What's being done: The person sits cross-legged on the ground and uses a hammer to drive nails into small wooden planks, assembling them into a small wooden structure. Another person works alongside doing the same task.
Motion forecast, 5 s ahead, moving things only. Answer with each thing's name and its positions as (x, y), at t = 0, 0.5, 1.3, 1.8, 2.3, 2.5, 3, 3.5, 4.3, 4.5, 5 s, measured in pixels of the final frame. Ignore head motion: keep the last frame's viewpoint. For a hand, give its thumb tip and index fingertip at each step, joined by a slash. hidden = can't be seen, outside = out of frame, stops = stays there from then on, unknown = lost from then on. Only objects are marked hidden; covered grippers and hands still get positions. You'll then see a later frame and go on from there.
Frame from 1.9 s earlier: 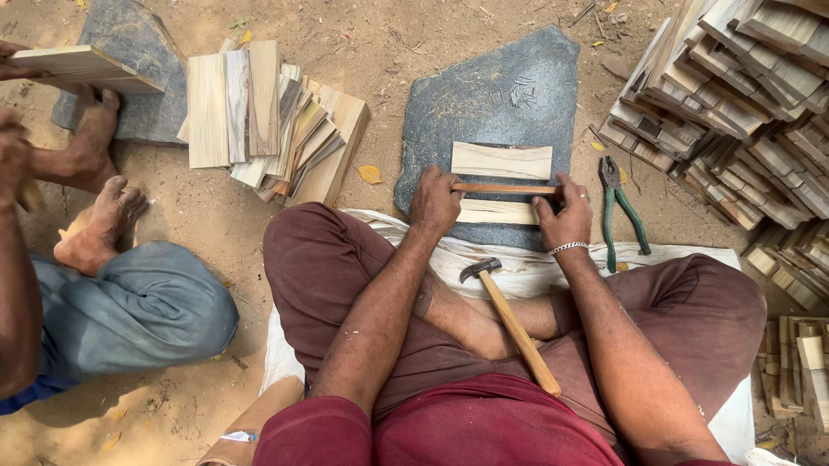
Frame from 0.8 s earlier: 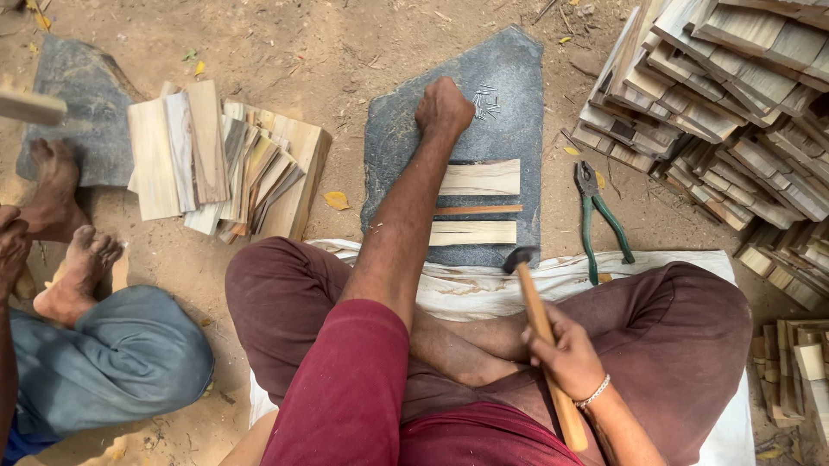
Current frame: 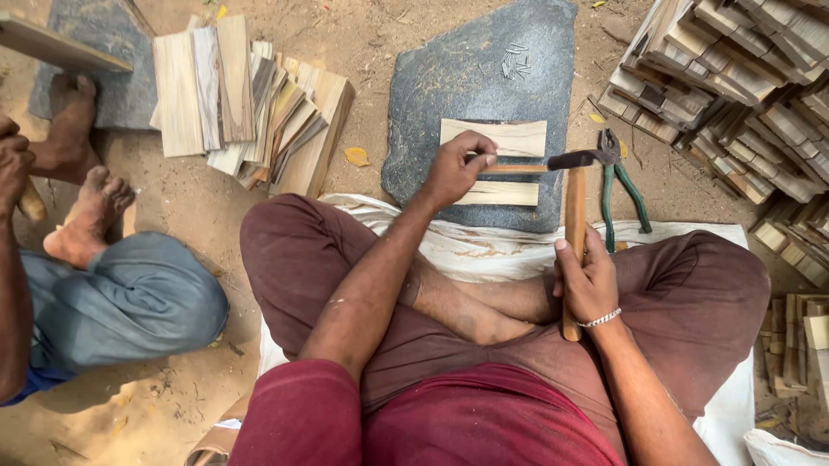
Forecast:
claw hammer with wooden handle: (575, 230) (566, 228) (553, 217) (548, 210) (623, 207) (538, 213) (559, 175) (540, 210) (559, 193) (557, 182) (549, 157)
narrow plank with reddish edge: (503, 168) (505, 164) (503, 161) (499, 162) (503, 163) (500, 168) (501, 164) (501, 171) (499, 160) (497, 171) (491, 180)
left hand: (494, 156)/(494, 153) (494, 158)/(493, 160) (492, 162)/(493, 161) (488, 159)/(492, 157) (493, 173)/(490, 153) (488, 164)/(484, 148) (481, 169)/(480, 156) (484, 168)/(481, 154) (478, 171)/(485, 149) (477, 173)/(480, 150) (464, 173)/(447, 151)
right hand: (560, 242)/(563, 222) (549, 233)/(552, 217) (538, 233)/(552, 223) (541, 230)/(560, 228) (582, 226)/(588, 226) (537, 236)/(558, 238) (546, 198)/(564, 210) (532, 231)/(556, 225) (545, 208)/(561, 225) (540, 195)/(560, 210) (529, 178)/(549, 170)

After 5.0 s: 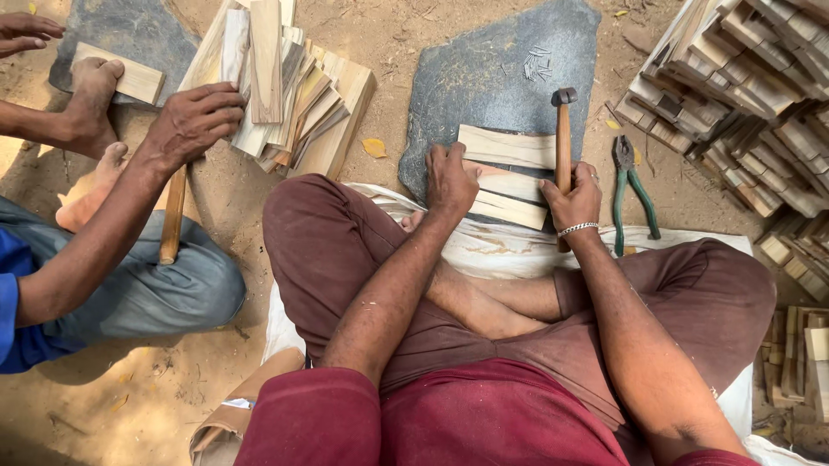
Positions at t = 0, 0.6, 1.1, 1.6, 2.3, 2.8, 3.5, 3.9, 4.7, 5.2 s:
claw hammer with wooden handle: (563, 162) (571, 154) (569, 85) (591, 129) (622, 161) (623, 182) (574, 194) (576, 198) (579, 196) (582, 193)
wide pale plank with dark grain: (508, 148) (508, 148) (508, 148) (508, 148) (518, 167) (518, 159) (504, 158) (515, 159) (515, 159) (526, 156)
narrow plank with reddish edge: (504, 183) (510, 186) (512, 178) (508, 175) (527, 149) (526, 144) (505, 149) (513, 154) (513, 154) (525, 149)
left hand: (479, 173)/(464, 151) (484, 171)/(471, 133) (491, 213)/(496, 161) (498, 213)/(493, 156) (472, 156)/(478, 152) (471, 152)/(480, 146) (469, 151)/(476, 150) (508, 76)/(521, 78) (514, 112)/(519, 117) (523, 141)/(521, 148)
right hand: (543, 181)/(562, 174) (556, 176)/(576, 168) (596, 93)/(604, 72) (577, 150)/(584, 140) (594, 167)/(601, 163) (600, 203)/(611, 186) (563, 209)/(585, 212) stops

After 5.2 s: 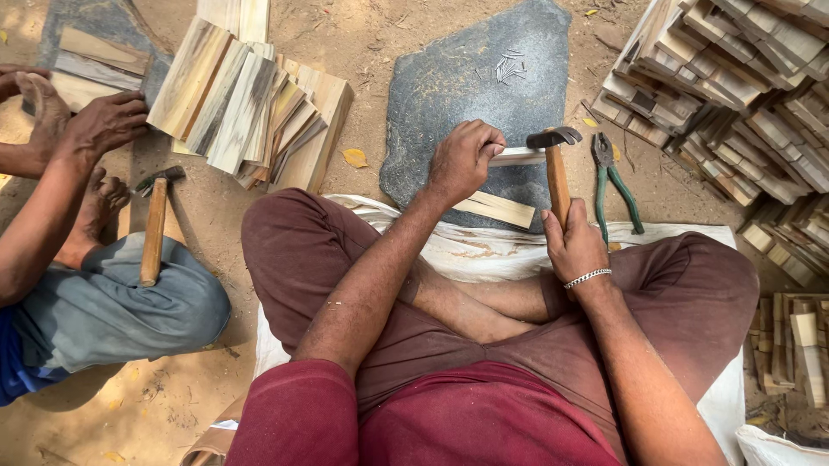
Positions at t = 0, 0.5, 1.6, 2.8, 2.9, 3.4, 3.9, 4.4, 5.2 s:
claw hammer with wooden handle: (560, 194) (560, 190) (644, 188) (545, 191) (551, 194) (565, 177) (532, 175) (531, 170) (548, 159)
wide pale plank with dark grain: (503, 159) (501, 158) (509, 159) (505, 160) (499, 165) (499, 133) (485, 134) stops
narrow plank with reddish edge: (503, 153) (501, 151) (510, 150) (505, 149) (500, 158) (500, 160) (485, 165) stops
narrow cream plank: (491, 207) (491, 207) (491, 207) (491, 207) (491, 207) (491, 207) (485, 192) stops
left hand: (498, 145)/(497, 152) (499, 146)/(498, 149) (504, 156)/(499, 128) (490, 154)/(492, 135) (476, 167)/(488, 142) (470, 188)/(458, 160) (467, 189)/(447, 161) (465, 184)/(445, 159) (476, 210)/(467, 171)
right hand: (545, 214)/(568, 217) (548, 212)/(568, 217) (595, 211)/(604, 203) (545, 218)/(566, 217) (545, 212)/(567, 215) (536, 193)/(553, 187) (514, 203)/(533, 183) (512, 197)/(533, 174) (531, 181)/(544, 169)

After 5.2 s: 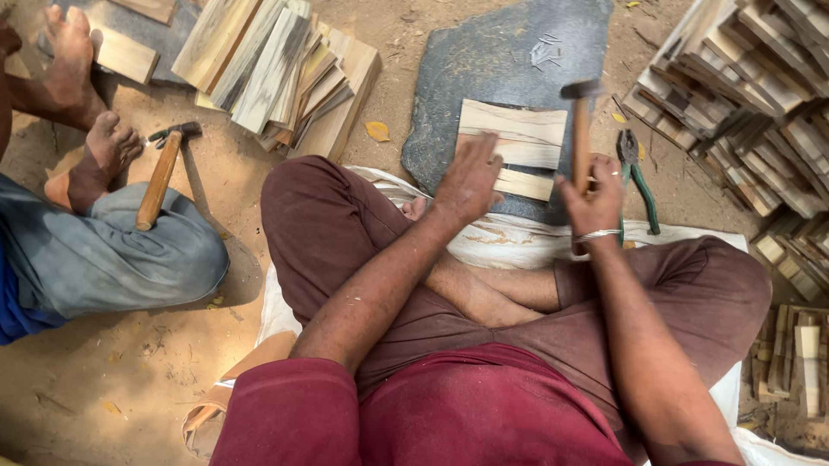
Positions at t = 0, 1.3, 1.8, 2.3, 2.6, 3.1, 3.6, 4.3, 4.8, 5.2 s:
claw hammer with wooden handle: (580, 158) (603, 172) (648, 149) (595, 107) (580, 119) (599, 128) (667, 200) (583, 218) (532, 259) (532, 259)
wide pale plank with dark grain: (513, 123) (516, 128) (542, 101) (540, 93) (540, 95) (535, 91) (541, 134) (539, 137) (582, 268) (766, 321)
narrow plank with reddish edge: (512, 153) (518, 149) (546, 92) (544, 81) (543, 84) (535, 81) (547, 123) (545, 125) (602, 243) (794, 324)
narrow cream plank: (514, 183) (522, 172) (552, 83) (547, 67) (544, 71) (534, 69) (555, 109) (550, 116) (637, 221) outside
left hand: (499, 202)/(494, 161) (468, 171)/(476, 145) (490, 103)/(497, 93) (487, 91)/(493, 71) (492, 93)/(502, 73) (487, 91)/(501, 69) (546, 116)/(541, 112) (536, 125)/(534, 113) (550, 198)/(549, 187) (536, 188)/(537, 184)
right hand: (559, 179)/(574, 168) (574, 177)/(580, 178) (618, 155)/(645, 134) (594, 137)/(602, 70) (601, 137)/(598, 91) (584, 158)/(621, 102) (628, 233)/(695, 191) (563, 229)/(601, 184) (674, 275)/(662, 254) outside

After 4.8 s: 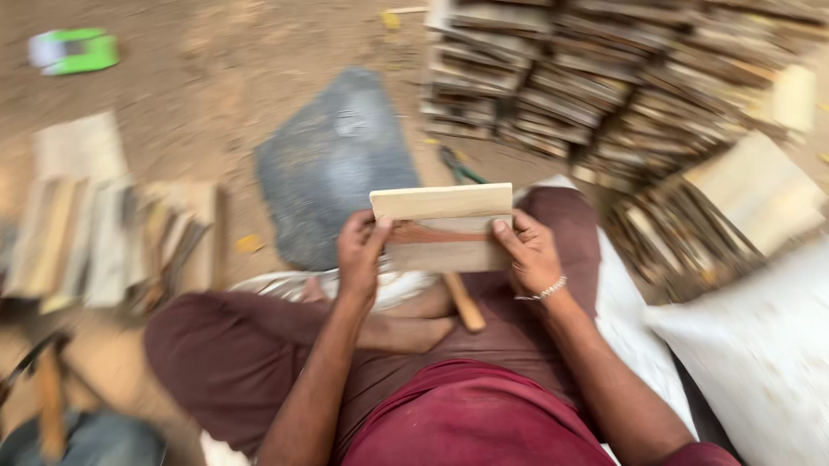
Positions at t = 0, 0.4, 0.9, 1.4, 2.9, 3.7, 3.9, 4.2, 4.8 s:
wide pale plank with dark grain: (444, 256) (590, 217) (755, 173) hidden hidden hidden hidden hidden hidden
narrow plank with reddish edge: (443, 230) (601, 209) (787, 183) hidden hidden hidden hidden hidden hidden
narrow cream plank: (442, 202) (609, 202) (811, 201) hidden hidden hidden hidden hidden hidden
wide tan plank with orange stripe: hidden hidden hidden hidden (272, 144) (346, 163) stops
narrow grey-streaked plank: hidden hidden hidden hidden (278, 165) (350, 183) stops
whitish grained plank: hidden hidden hidden hidden (289, 185) (358, 201) (354, 199) stops
left hand: (386, 220)/(383, 212) (377, 219)/(378, 216) (375, 219)/(372, 215) (154, 252)/(58, 254) (288, 198)/(225, 165) (351, 220)/(305, 188) (349, 216)/(301, 185) (349, 217)/(298, 187) (337, 222)/(286, 186)
right hand: (499, 223)/(488, 213) outside (741, 220)/(762, 204) (411, 166)/(408, 147) (329, 162)/(322, 130) (380, 211)/(382, 161) (377, 209)/(377, 158) (377, 209)/(376, 161) (384, 199)/(389, 157)

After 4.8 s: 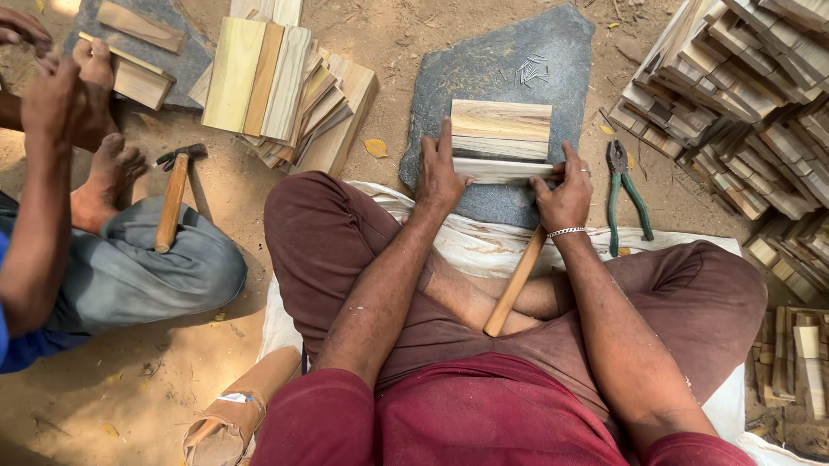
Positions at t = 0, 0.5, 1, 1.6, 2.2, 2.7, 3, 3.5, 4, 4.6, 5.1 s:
claw hammer with wooden handle: (521, 272) (521, 272) (529, 273) (586, 269) (587, 218) (565, 217) (565, 214) (562, 216) (556, 207) (549, 210) (541, 208)
whitish grained plank: (501, 170) (506, 171) (510, 175) (510, 175) (511, 177) (510, 171) (510, 174) (511, 168) (508, 171) (502, 168) (502, 200)
left hand: (472, 182)/(445, 123) (477, 189)/(460, 159) (499, 84)/(496, 82) (522, 77)/(516, 69) (496, 169)/(495, 169) (496, 166)/(496, 170) (498, 168)/(496, 171) (498, 169)/(497, 170) (498, 168)/(498, 167) (486, 173)/(492, 155) (492, 203)/(489, 184)
right hand: (532, 183)/(564, 144) (537, 182)/(553, 155) (524, 255)/(570, 198) (572, 245)/(613, 212) (566, 237)/(574, 223) (551, 235)/(555, 223) (552, 233)/(558, 226) (543, 233)/(557, 231) (552, 229)/(566, 230) (539, 232)/(558, 234) (534, 230)/(550, 240)

